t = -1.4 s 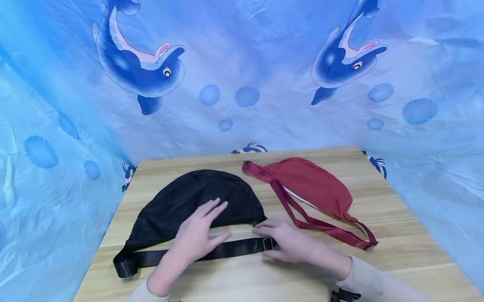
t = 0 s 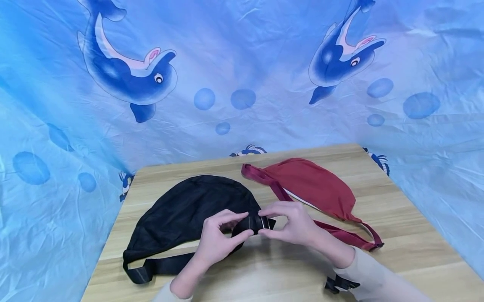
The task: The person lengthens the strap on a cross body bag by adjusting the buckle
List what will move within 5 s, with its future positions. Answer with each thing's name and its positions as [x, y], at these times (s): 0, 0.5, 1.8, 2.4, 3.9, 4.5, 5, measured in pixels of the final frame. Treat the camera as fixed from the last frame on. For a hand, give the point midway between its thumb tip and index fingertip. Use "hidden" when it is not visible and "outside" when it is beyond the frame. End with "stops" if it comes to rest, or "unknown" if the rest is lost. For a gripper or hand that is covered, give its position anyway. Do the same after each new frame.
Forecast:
left hand: [247, 226] [252, 227] [248, 215] [248, 213] [241, 211] [239, 208] [235, 207]
right hand: [255, 226] [250, 226] [253, 206] [250, 208] [243, 212] [246, 209] [260, 204]

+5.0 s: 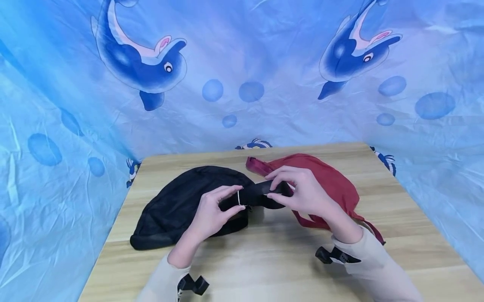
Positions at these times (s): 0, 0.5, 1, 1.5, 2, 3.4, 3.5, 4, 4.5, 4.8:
black cross body bag: [194, 200] [191, 200] [184, 200] [183, 200] [182, 201] [182, 205] [180, 205] [176, 206] [183, 202] [178, 202]
left hand: [240, 199] [240, 193] [231, 187] [226, 186] [224, 185] [223, 184] [222, 183] [218, 181] [229, 186] [223, 183]
right hand: [264, 197] [242, 196] [253, 191] [251, 174] [238, 176] [237, 197] [239, 198] [242, 199] [239, 203] [241, 203]

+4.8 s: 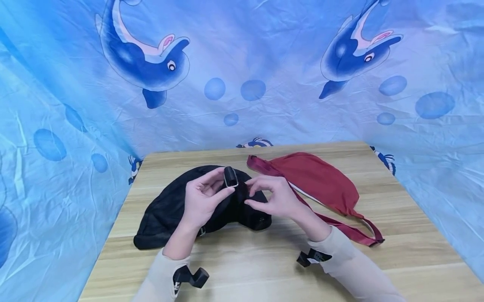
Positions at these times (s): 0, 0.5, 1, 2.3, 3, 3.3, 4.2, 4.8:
left hand: [227, 181] [230, 183] [232, 187] [232, 193] [233, 186] [232, 185] [226, 185] [225, 182]
right hand: [245, 200] [236, 188] [234, 187] [236, 189] [232, 175] [235, 166] [233, 201] [231, 204]

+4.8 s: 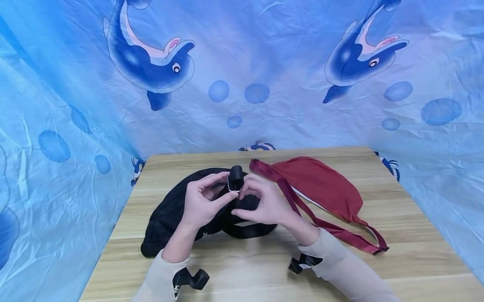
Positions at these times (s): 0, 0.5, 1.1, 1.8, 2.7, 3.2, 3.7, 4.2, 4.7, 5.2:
black cross body bag: [183, 203] [182, 203] [181, 203] [181, 203] [181, 202] [175, 203] [177, 204] [175, 205] [207, 211] [176, 203]
left hand: [227, 185] [227, 184] [228, 186] [231, 192] [228, 189] [221, 183] [222, 183] [221, 183] [218, 180] [227, 189]
right hand: [234, 207] [236, 210] [231, 185] [235, 187] [228, 173] [224, 194] [230, 202] [231, 209] [233, 192] [229, 188]

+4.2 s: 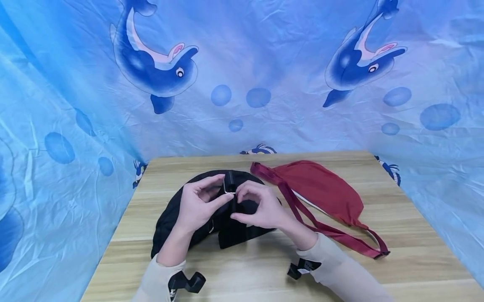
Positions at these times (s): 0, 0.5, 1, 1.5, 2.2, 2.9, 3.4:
black cross body bag: [178, 206] [210, 213] [179, 205] [179, 206] [178, 205] [178, 207] [208, 211]
left hand: [223, 185] [220, 183] [229, 191] [226, 189] [224, 185] [221, 184] [211, 181]
right hand: [232, 211] [235, 194] [232, 191] [223, 182] [224, 177] [231, 203] [237, 204]

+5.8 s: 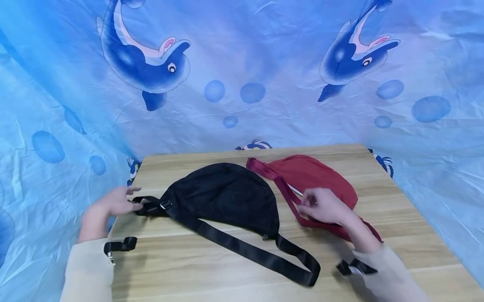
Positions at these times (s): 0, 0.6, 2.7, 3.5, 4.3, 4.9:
black cross body bag: [221, 195] [199, 201] stops
red cross body bag: hidden [318, 180] [259, 175] [243, 172] [238, 173] [236, 177]
left hand: [140, 198] [225, 180] [297, 193] [282, 190] [278, 185] [283, 185]
right hand: [296, 212] [258, 171] [293, 205] [292, 191] [281, 185] [287, 180]

